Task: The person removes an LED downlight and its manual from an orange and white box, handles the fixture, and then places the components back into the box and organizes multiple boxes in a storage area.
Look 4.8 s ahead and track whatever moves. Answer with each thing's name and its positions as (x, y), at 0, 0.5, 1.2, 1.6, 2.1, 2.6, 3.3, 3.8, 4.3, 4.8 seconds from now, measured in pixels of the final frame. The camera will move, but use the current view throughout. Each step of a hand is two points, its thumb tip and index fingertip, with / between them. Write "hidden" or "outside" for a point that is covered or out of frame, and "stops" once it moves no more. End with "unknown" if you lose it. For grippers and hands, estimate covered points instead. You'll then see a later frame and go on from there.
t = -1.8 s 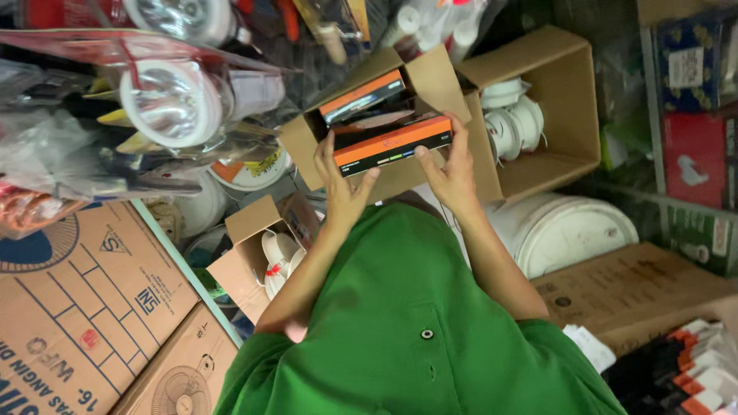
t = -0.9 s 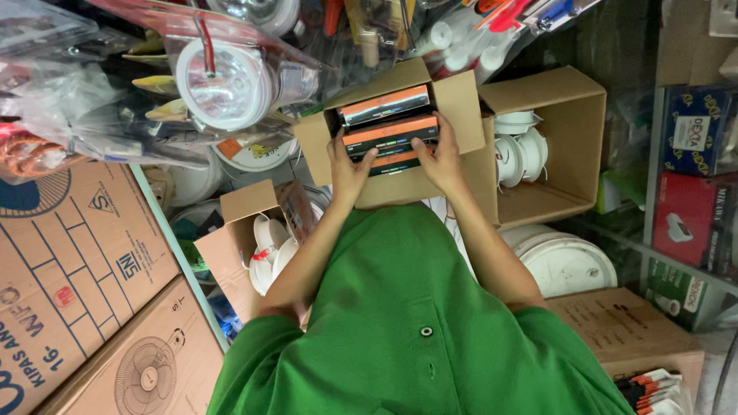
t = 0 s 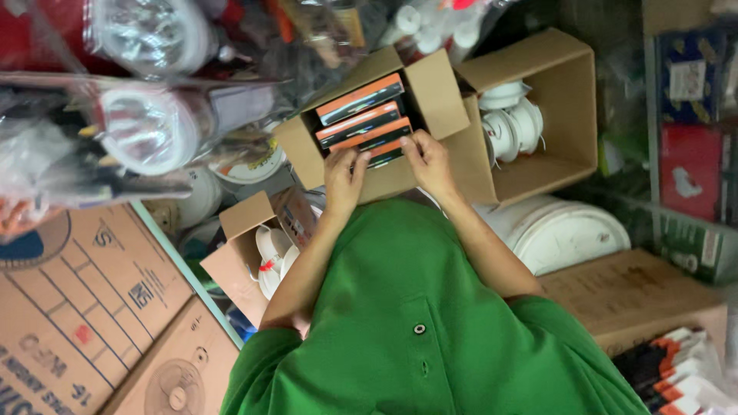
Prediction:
left hand: (368, 155)/(361, 154) (374, 202)/(377, 170) (372, 218)/(388, 182) (377, 280)/(415, 245) (416, 405)/(469, 381) outside outside outside outside outside
right hand: (402, 139)/(407, 146) (384, 189)/(379, 176) (386, 200)/(393, 188) (398, 260)/(417, 246) (426, 409)/(459, 404) outside outside outside outside outside

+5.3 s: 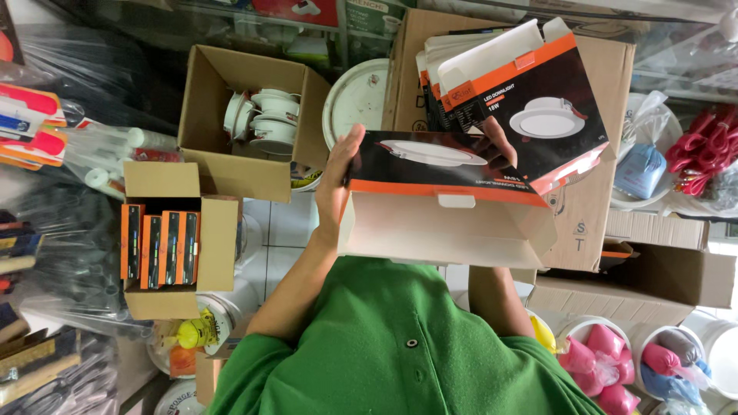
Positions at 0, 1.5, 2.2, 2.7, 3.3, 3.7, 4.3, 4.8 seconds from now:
empty orange and black downlight box: (441, 188) (407, 126) (398, 129) (413, 124) (403, 130) (397, 135) (406, 139) (424, 201)
left hand: (367, 174)/(356, 143) (372, 219)/(361, 160) (381, 240)/(349, 188) (398, 224)/(370, 169) (397, 213)/(360, 165) (337, 191)/(317, 124) (340, 224)/(332, 140) (338, 245)/(297, 216)
right hand: (484, 155)/(494, 121) (552, 169)/(487, 102) (490, 192)/(487, 117) (496, 189)/(502, 111) (500, 176)/(479, 112) (441, 172)/(466, 118) (478, 175)/(474, 112) (471, 204)/(499, 162)

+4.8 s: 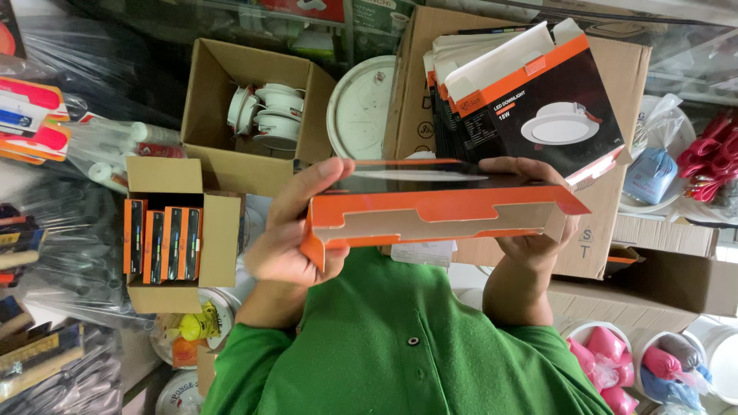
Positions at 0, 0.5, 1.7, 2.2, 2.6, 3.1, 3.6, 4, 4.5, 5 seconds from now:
empty orange and black downlight box: (436, 202) (417, 157) (406, 145) (414, 151) (416, 151) (413, 151) (412, 150) (414, 156) stops
left hand: (348, 247)/(307, 217) (347, 166)/(346, 142) (337, 165)/(331, 140) (350, 169)/(354, 153) (342, 168)/(353, 146) (338, 153)/(342, 143) (336, 169)/(346, 155) (366, 182)/(368, 170) (370, 199)/(374, 187) (361, 181)/(363, 167)
right hand: (482, 204)/(513, 162) (456, 169)/(469, 142) (454, 166)/(501, 136) (459, 161)/(476, 137) (462, 165)/(470, 164) (462, 167)/(467, 170) (469, 161)/(486, 138) (482, 162)/(486, 140) (499, 160)/(495, 141) (484, 170)/(477, 154)

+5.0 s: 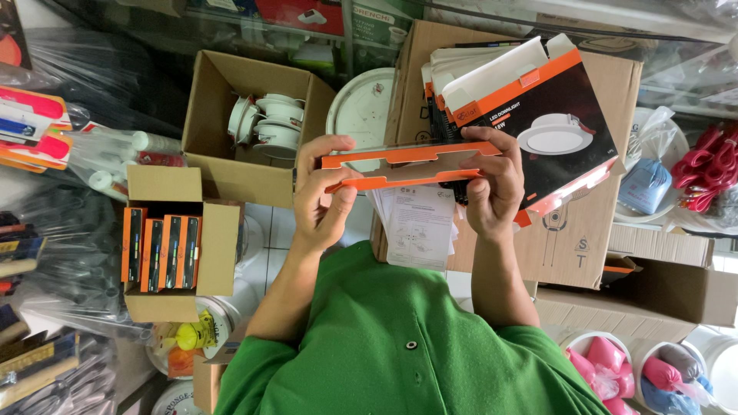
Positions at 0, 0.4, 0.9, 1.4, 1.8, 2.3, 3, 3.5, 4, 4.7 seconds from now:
left hand: (354, 189)/(355, 176) (349, 182)/(318, 163) (347, 176)/(335, 157) (344, 184)/(336, 165) (356, 175)/(343, 163) (352, 168)/(348, 163) (341, 171)/(344, 147) (337, 184)/(348, 157) stops
right hand: (474, 178)/(468, 163) (473, 167)/(493, 153) (470, 166)/(495, 140) (469, 174)/(491, 153) (463, 162)/(474, 147) (459, 169)/(466, 157) (473, 161)/(465, 120) (473, 172)/(460, 131) (474, 167)/(461, 139) (475, 168)/(464, 140)

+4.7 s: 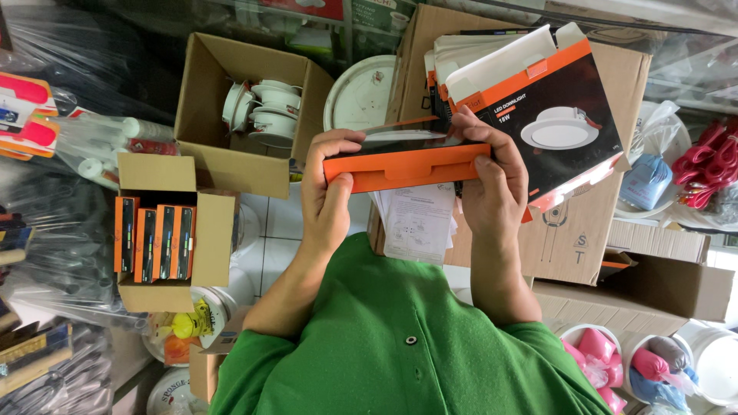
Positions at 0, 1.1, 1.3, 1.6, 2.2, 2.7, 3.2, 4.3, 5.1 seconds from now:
empty orange and black downlight box: (406, 157) (410, 152) (408, 152) (413, 152) (402, 147) (406, 144) (407, 144) (397, 138) (400, 139)
left hand: (344, 179)/(354, 151) (357, 186)/(367, 155) (352, 182)/(363, 152) (362, 185)/(373, 157) (366, 182)/(380, 159) (367, 180)/(382, 155) (385, 174)/(389, 157) (377, 156)/(375, 142) (361, 170)/(370, 130)
right hand: (481, 163)/(471, 134) (483, 170)/(468, 146) (483, 168)/(470, 146) (479, 167)/(474, 147) (437, 170)/(444, 143) (437, 163)/(446, 144) (427, 169)/(447, 145) (416, 180)/(430, 158) (413, 170)/(443, 144)

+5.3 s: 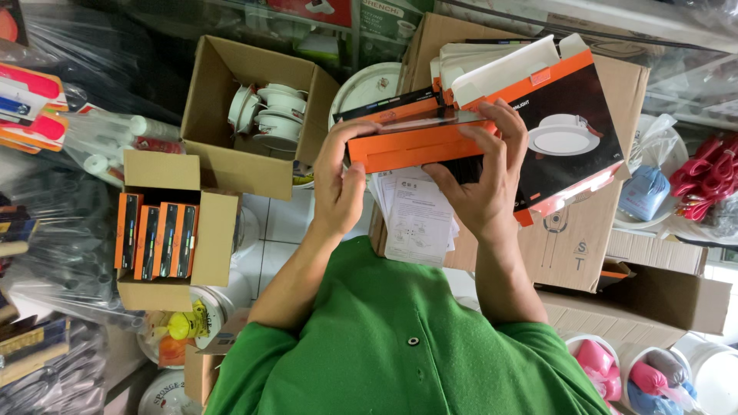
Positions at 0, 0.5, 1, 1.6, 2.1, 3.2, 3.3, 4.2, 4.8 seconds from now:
empty orange and black downlight box: (409, 136) (402, 134) (408, 132) (425, 130) (410, 145) (393, 159) (399, 157) (419, 163) (381, 152)
left hand: (357, 164)/(371, 128) (343, 160)/(362, 132) (343, 154)/(358, 130) (372, 168)/(368, 137) (342, 179)/(329, 153) (301, 122)/(306, 88) (292, 130)/(293, 87) (363, 167)/(343, 126) (333, 180)/(305, 136)
right hand: (420, 165)/(464, 130) (412, 163)/(456, 129) (436, 151)/(476, 135) (464, 147)/(501, 132) (453, 148)/(471, 122) (480, 231)/(463, 130) (491, 213)/(466, 123) (538, 195)/(482, 114) (419, 203)/(424, 171)

